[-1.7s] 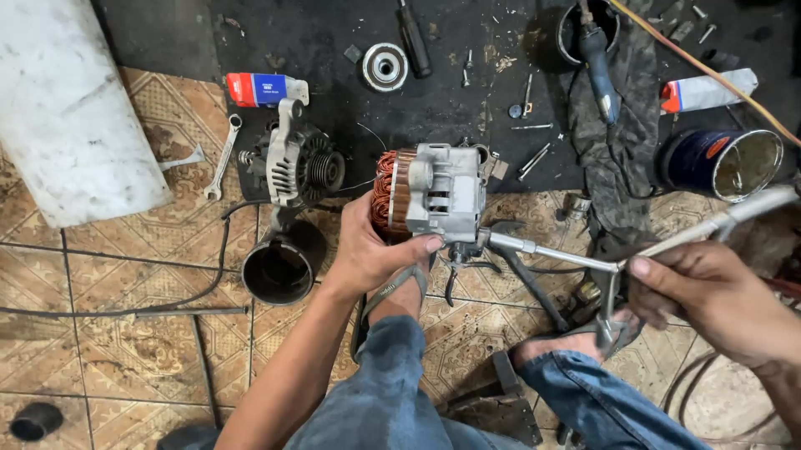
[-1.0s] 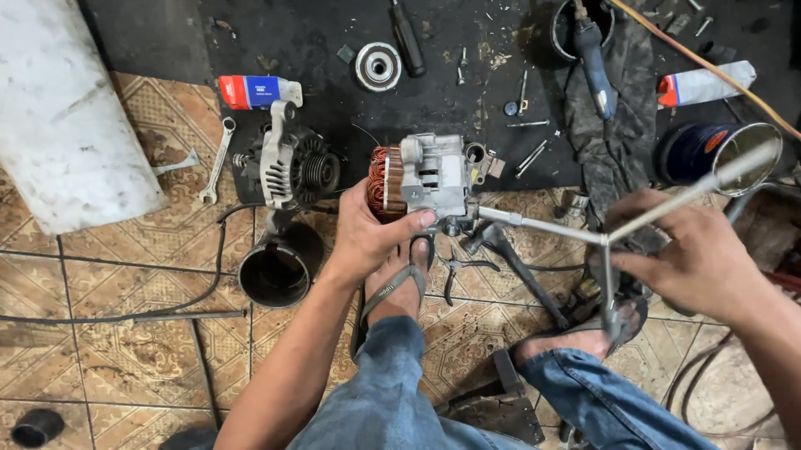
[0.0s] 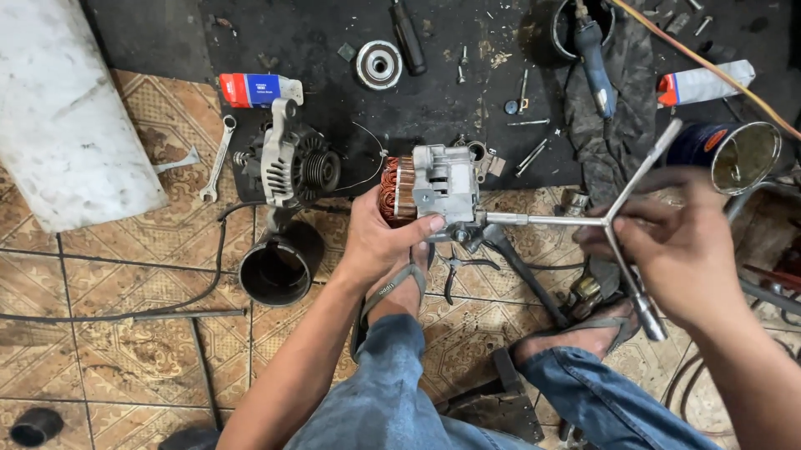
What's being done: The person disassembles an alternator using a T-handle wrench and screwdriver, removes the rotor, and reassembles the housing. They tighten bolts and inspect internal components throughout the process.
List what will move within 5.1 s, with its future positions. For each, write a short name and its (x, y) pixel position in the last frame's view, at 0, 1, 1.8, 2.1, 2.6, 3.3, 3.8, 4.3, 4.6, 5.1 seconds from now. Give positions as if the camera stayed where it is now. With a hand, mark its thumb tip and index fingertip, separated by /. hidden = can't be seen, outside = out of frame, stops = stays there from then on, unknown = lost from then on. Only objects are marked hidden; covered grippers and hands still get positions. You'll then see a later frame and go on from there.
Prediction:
silver alternator housing with copper stator: (429, 189) (424, 195) (416, 191) (412, 190) (445, 221) (406, 236) (414, 224) (411, 207) (402, 203) (417, 201)
three-way socket wrench: (607, 222) (596, 201) (593, 247) (592, 264) (606, 289) (557, 256) stops
small black terminal cap: (464, 234) (459, 245) (455, 240) (448, 237) (468, 267) (410, 259) (432, 264) (462, 233) (511, 213) (500, 194)
left hand: (441, 220)/(428, 199) (435, 232)/(426, 192) (428, 228)/(416, 200) (424, 228)/(415, 194) (447, 255)/(446, 220) (383, 247)/(394, 225) (407, 252)/(408, 226) (410, 213)/(403, 217) (413, 214)/(412, 230) (419, 218)/(427, 216)
right hand: (622, 224)/(643, 187) (617, 243)/(595, 228) (594, 252)/(597, 285) (628, 263)/(597, 278) (586, 271)/(556, 239) (513, 240)/(523, 223) (447, 265)/(441, 251) (466, 239)/(470, 214) (519, 215)/(523, 199) (430, 247)/(461, 185)

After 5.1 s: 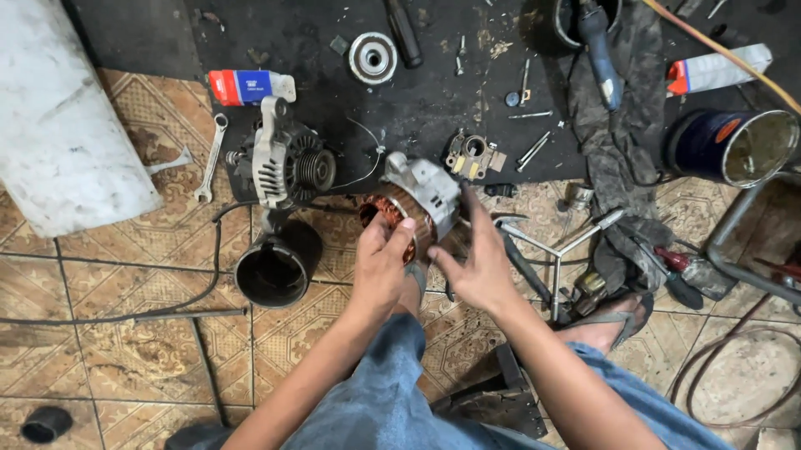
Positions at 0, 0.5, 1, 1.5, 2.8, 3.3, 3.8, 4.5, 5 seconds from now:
silver alternator housing with copper stator: (413, 202) (426, 188) (438, 224) (424, 219) (416, 221) (412, 225) (425, 204) (432, 213) (424, 209)
left hand: (415, 221)/(424, 218) (447, 238)/(440, 205) (411, 234)/(399, 184) (398, 233)/(374, 196) (385, 180)/(364, 187) (377, 189)/(360, 194) (381, 162)/(365, 183) (392, 169)/(370, 180) (385, 158)/(365, 170)
right hand: (427, 249)/(459, 185) (463, 210)/(466, 160) (478, 218)/(462, 177) (465, 203)/(444, 186) (540, 271)/(557, 272) (570, 245)/(573, 231) outside (604, 294)/(606, 282) (634, 326)/(656, 301)

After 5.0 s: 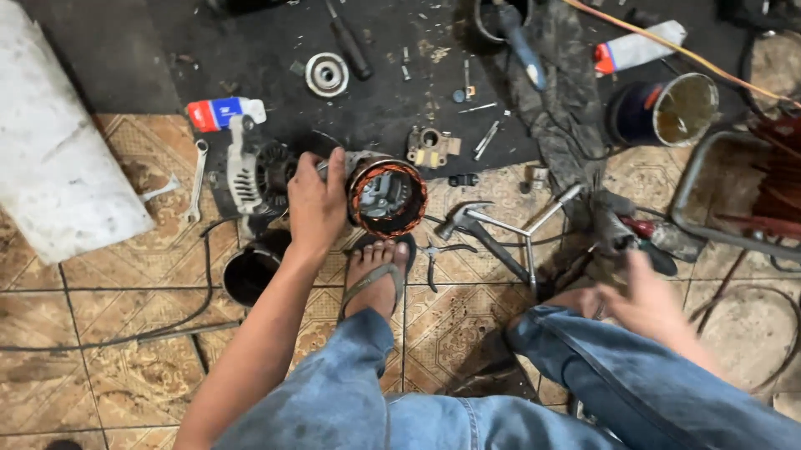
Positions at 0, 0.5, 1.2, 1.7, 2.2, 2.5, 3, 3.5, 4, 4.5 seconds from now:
yellow-handled screwdriver: hidden (594, 202) (386, 167) (383, 169) (376, 164) (460, 149) (533, 227) (541, 227) stops
left hand: (338, 150)/(328, 168) (330, 151)/(328, 170) (342, 150)/(331, 166) (346, 150)/(338, 163) (339, 153)/(334, 157) (333, 147)/(331, 164) (333, 162)/(330, 176) (379, 189)/(363, 203) (380, 202)/(363, 208) (368, 179)/(327, 163)
right hand: (604, 288)/(622, 262) (566, 233)/(521, 182) (404, 187)/(383, 157) (406, 192)/(384, 163) (390, 187)/(389, 173) (482, 164)/(520, 174) (538, 244)/(543, 227) (404, 250)/(417, 167) (383, 249)/(417, 182) (378, 248)/(416, 185)

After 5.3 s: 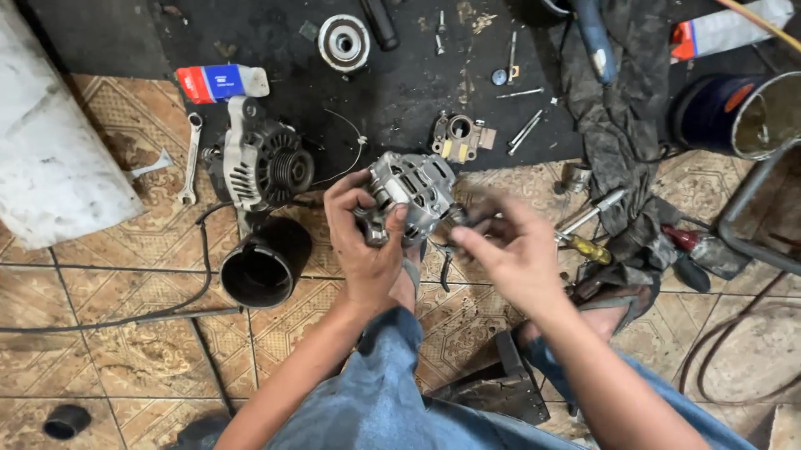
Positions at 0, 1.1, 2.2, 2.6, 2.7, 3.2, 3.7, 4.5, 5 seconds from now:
silver alternator housing with copper stator: (409, 198) (404, 207) (407, 213) (387, 203) (384, 201) (370, 203) (368, 203) (356, 207) (359, 207)
claw hammer: hidden hidden hidden hidden hidden (502, 244) (483, 244) (438, 194) (436, 196)
left hand: (403, 207)/(372, 206) (400, 227)/(369, 222) (427, 248)/(400, 209) (404, 242)/(364, 209) (395, 240)/(365, 225) (389, 246)/(351, 237) (387, 236)/(366, 236) (379, 234)/(359, 248) (381, 235)/(361, 246)
right hand: (458, 229)/(475, 183) (435, 242)/(440, 208) (437, 252)/(434, 218) (443, 244)/(419, 212) (469, 239)/(467, 217) (508, 273)/(519, 243) (482, 266)/(480, 238) (474, 215)/(459, 187) (479, 218)/(456, 192)

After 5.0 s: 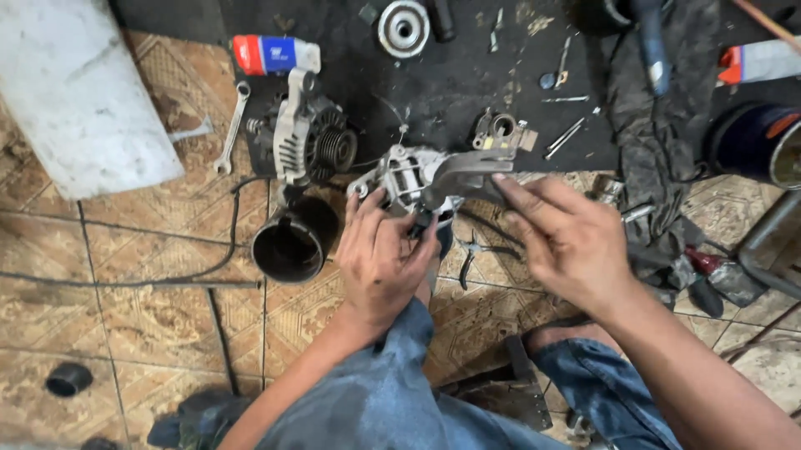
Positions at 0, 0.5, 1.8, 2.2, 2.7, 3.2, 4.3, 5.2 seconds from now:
silver alternator housing with copper stator: (413, 186) (412, 189) (433, 179) (429, 183) (431, 196) (446, 200) (447, 199) (464, 251)
claw hammer: (494, 183) (496, 177) (532, 254) stops
left hand: (431, 216)/(411, 226) (432, 215)/(410, 224) (444, 206)/(423, 211) (439, 211)/(414, 217) (432, 236)/(409, 234) (447, 239)/(433, 236) (440, 236)/(422, 230) (463, 268)/(432, 257)
right hand: (528, 211)/(511, 182) (524, 204)/(512, 182) (534, 70)/(539, 70) (570, 139)/(577, 142) (618, 197)/(618, 190) (572, 144)/(581, 142) (609, 252)/(621, 244) outside

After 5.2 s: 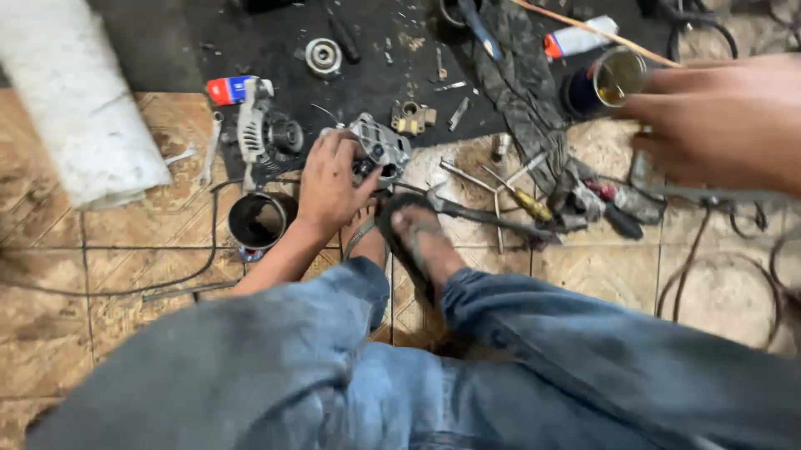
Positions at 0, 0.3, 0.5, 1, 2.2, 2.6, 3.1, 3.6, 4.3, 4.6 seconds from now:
silver alternator housing with copper stator: (377, 150) (378, 138) (376, 131) (373, 138) (362, 117) (366, 124) (368, 127) stops
tan brush holder and regulator: (412, 117) (408, 116) (407, 104) (396, 71) (401, 64) stops
left hand: (380, 165)/(356, 159) (376, 173)/(359, 154) (379, 168)/(361, 148) (377, 172)/(363, 151) (362, 144)/(352, 127) (368, 151)/(357, 135) (376, 160)/(363, 141) stops
right hand: (623, 148)/(600, 106) (422, 135)/(412, 91) (408, 115)/(409, 85) (399, 83)/(400, 47) (340, 81)/(324, 75) (346, 76)/(342, 73) (391, 136)/(390, 130) (393, 145)/(385, 140) (403, 149)/(394, 132) (476, 147)/(471, 144)

